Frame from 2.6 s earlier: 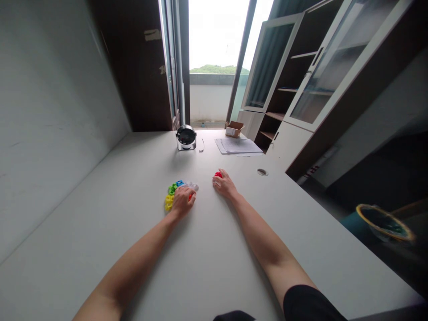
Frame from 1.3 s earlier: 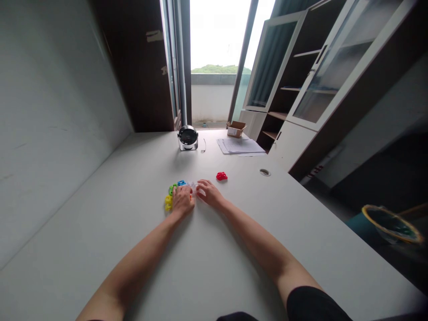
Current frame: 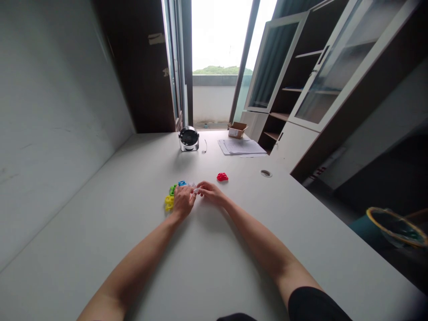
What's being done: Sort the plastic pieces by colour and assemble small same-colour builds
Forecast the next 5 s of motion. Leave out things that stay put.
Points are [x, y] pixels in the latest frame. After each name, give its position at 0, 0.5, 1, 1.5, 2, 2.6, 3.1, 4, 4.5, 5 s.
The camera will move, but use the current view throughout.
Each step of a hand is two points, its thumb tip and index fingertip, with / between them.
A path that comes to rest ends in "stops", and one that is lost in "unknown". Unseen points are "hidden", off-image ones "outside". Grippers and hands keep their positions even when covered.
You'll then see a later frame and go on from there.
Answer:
white plastic toy bolt with nut: [197, 191] [196, 191] [196, 191] [196, 191] [197, 191] [195, 191] [195, 191] [221, 168] [235, 177] [235, 177]
right hand: [199, 191]/[197, 189] [198, 191]/[198, 191] [199, 190]/[197, 189] [198, 192]/[199, 193] [198, 189]/[201, 195] [198, 194]/[197, 190] [197, 193]/[196, 190] [225, 171]/[223, 169] [237, 176]/[239, 179] [236, 176]/[239, 179]

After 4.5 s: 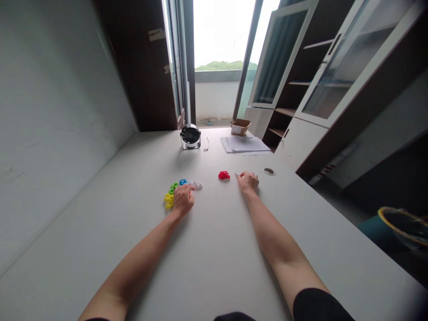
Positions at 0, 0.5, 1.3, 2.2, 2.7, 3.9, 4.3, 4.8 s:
right hand: [239, 175]/[241, 178] [238, 174]/[241, 177] [206, 190]/[203, 192] [201, 194]/[200, 191] [203, 193]/[205, 193] [203, 193]/[200, 189] [203, 193]/[201, 191] [204, 190]/[208, 189]

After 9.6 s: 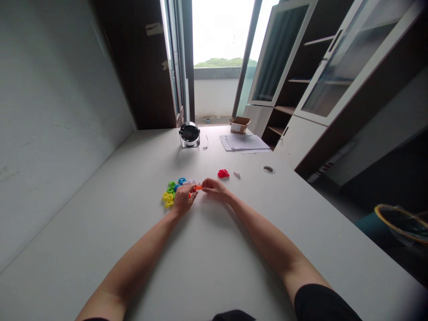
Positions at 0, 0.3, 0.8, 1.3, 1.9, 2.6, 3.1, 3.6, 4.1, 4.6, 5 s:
orange plastic toy bolt: [198, 188] [198, 188] [201, 182] [254, 168] [254, 171] stops
orange plastic toy nut: hidden hidden [201, 182] [253, 168] stops
left hand: [197, 192]/[198, 186] [197, 192]/[198, 186] [195, 192]/[197, 183] [196, 194]/[199, 188] [193, 196]/[194, 195] [192, 193]/[193, 189] stops
right hand: [203, 190]/[203, 188] [202, 190]/[202, 189] [206, 184]/[203, 185] [255, 170]/[256, 171] [257, 174]/[257, 172] [208, 183]/[204, 181] [201, 195]/[196, 186] [202, 193]/[197, 187] stops

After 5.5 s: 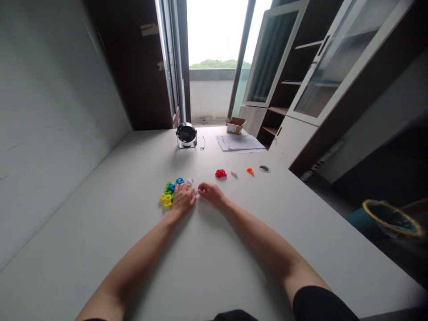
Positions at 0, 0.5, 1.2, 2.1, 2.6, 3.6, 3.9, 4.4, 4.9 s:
left hand: [195, 195]/[196, 193] [197, 193]/[198, 192] [197, 193]/[199, 189] [195, 190]/[196, 191] [194, 190]/[196, 185] [193, 191]/[194, 191] [193, 191]/[192, 194] [193, 189]/[194, 190] [193, 192]/[196, 184]

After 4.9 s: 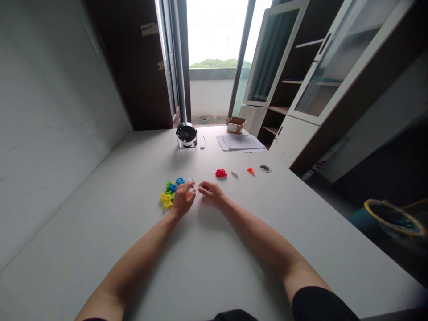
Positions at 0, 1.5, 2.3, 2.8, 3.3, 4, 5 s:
left hand: [193, 191]/[196, 183] [194, 189]/[192, 195] [195, 189]/[194, 197] [198, 193]/[199, 189] [196, 192]/[197, 190] [193, 188]/[194, 192] [191, 188]/[192, 193]

